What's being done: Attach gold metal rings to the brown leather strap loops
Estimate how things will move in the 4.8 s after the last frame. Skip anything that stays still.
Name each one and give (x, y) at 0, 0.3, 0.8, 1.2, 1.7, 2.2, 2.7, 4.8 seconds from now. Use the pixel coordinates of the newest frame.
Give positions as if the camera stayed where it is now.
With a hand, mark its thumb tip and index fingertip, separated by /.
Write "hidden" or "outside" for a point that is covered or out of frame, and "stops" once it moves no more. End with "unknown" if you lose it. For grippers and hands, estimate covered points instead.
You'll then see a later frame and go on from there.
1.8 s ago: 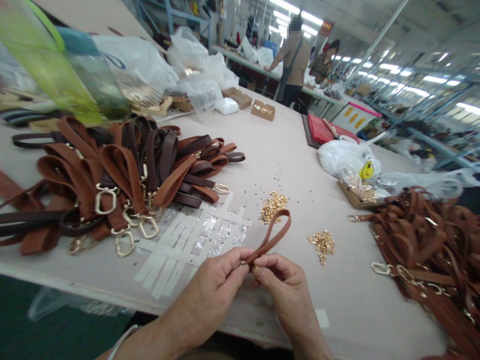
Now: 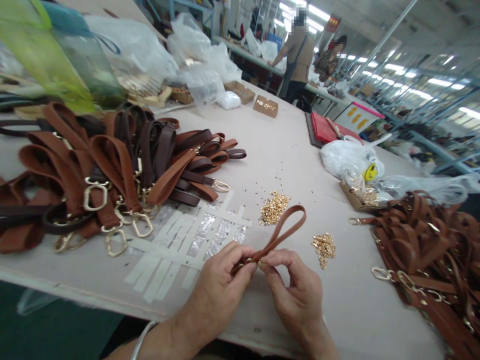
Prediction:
brown leather strap loop with gold clasp: (171, 178) (171, 178) (171, 178) (171, 178) (173, 204) (209, 221) (235, 236) hidden
left hand: (254, 264)/(263, 263) (254, 266)/(265, 264) (180, 240)/(182, 229) (121, 207)/(112, 196) (174, 226)/(171, 214) (213, 229)/(210, 211) (229, 242)/(239, 237) unknown

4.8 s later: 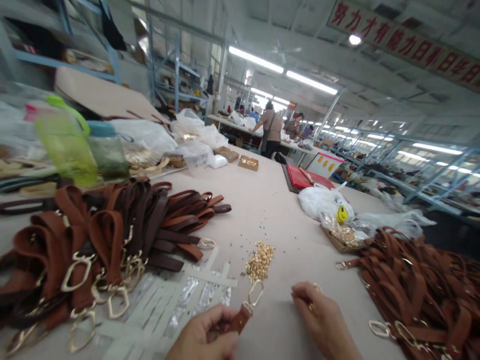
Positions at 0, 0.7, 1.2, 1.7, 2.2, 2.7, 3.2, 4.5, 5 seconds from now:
brown leather strap loop with gold clasp: hidden (231, 328) (262, 345) hidden hidden hidden hidden hidden hidden
dark brown leather strap loop with gold clasp: (165, 262) (165, 262) (165, 262) (179, 272) (194, 324) (201, 266) (252, 297) (258, 307) (260, 292)
right hand: (297, 293)/(292, 293) (253, 333)/(253, 340) (290, 324)/(300, 305) (330, 317)/(327, 303) (249, 295)/(246, 278) (268, 306)/(269, 299) (239, 339)/(236, 339) (308, 289)/(301, 286) (274, 318)/(272, 321)

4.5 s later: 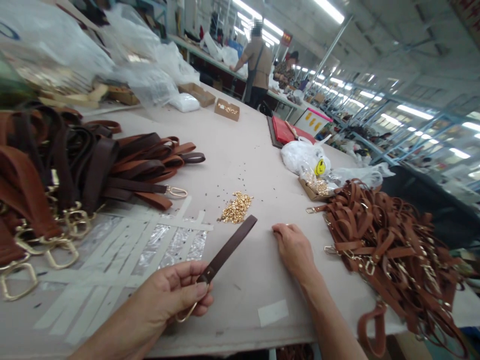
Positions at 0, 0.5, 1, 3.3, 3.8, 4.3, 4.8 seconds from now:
dark brown leather strap loop with gold clasp: (227, 250) (233, 237) (229, 237) hidden hidden hidden hidden
pile of brown and dark leather straps: (64, 175) (64, 175) (64, 175) outside outside outside outside
left hand: (210, 283)/(208, 271) (207, 267)/(210, 264) (199, 275)/(210, 270) outside outside outside outside
right hand: (279, 233)/(273, 231) (244, 257)/(242, 259) (221, 272)/(214, 282) unknown

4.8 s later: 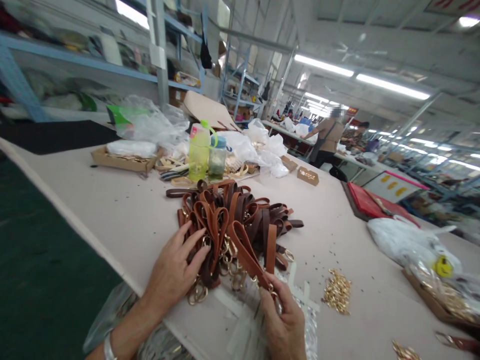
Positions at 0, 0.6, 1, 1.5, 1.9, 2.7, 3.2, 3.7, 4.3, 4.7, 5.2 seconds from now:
brown leather strap loop with gold clasp: (246, 252) (269, 288) (276, 322) (290, 332) (327, 325) (353, 326) (357, 335) (370, 353) (346, 337) (366, 343) (373, 353)
brown leather strap loop with gold clasp: (271, 250) (307, 287) (301, 284) stops
pile of brown and dark leather straps: (225, 225) (236, 234) stops
left hand: (204, 248)/(204, 230) (265, 333)/(263, 303) (290, 322)/(285, 320) outside/(281, 305) outside outside/(343, 351) outside outside outside outside outside
right hand: (266, 289)/(264, 275) (310, 338)/(303, 320) (334, 310)/(322, 294) (345, 317)/(339, 320) (361, 339)/(342, 326) outside outside outside outside outside outside

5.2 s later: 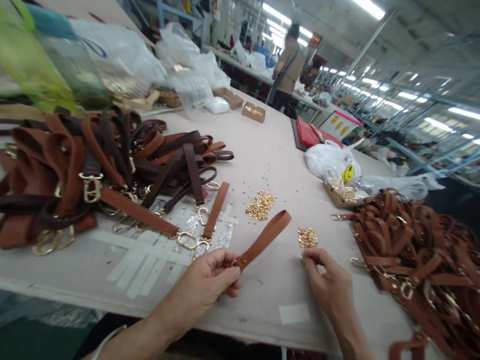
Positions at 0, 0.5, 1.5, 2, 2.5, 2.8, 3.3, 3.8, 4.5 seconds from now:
brown leather strap loop with gold clasp: (263, 241) (266, 243) (382, 251) (382, 271) stops
brown leather strap loop with gold clasp: (215, 210) (215, 210) (216, 210) (222, 211) (231, 207) (232, 208) (231, 207) (246, 220) (257, 229)
left hand: (243, 267)/(243, 264) (239, 265)/(249, 264) (208, 236)/(206, 222) (208, 231)/(210, 229) (223, 231)/(220, 231) (221, 232)/(219, 231) (218, 234)/(217, 232) (233, 250)/(238, 242) (238, 262)/(248, 248)
right hand: (305, 258)/(303, 256) (254, 270)/(249, 272) (363, 263)/(374, 257) (290, 244)/(281, 237) (261, 228)/(255, 218) (258, 218)/(254, 218) (265, 232)/(262, 236) (240, 253)/(241, 253) (241, 260)/(243, 261)

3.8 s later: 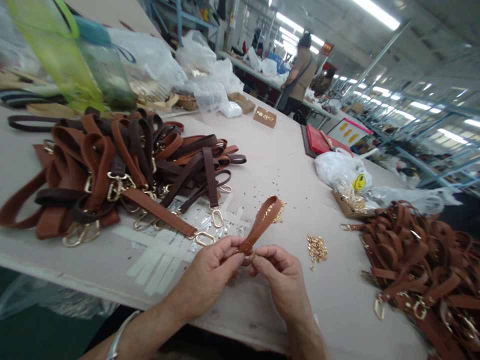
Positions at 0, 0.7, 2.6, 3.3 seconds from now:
brown leather strap loop with gold clasp: (260, 225) (272, 235) (281, 244) (265, 238)
left hand: (248, 254)/(253, 246) (252, 267)/(262, 253) (264, 270)/(259, 260) (247, 262)/(248, 256)
right hand: (256, 258)/(255, 258) (256, 265)/(257, 266) (317, 266)/(312, 264) (276, 270)/(270, 275)

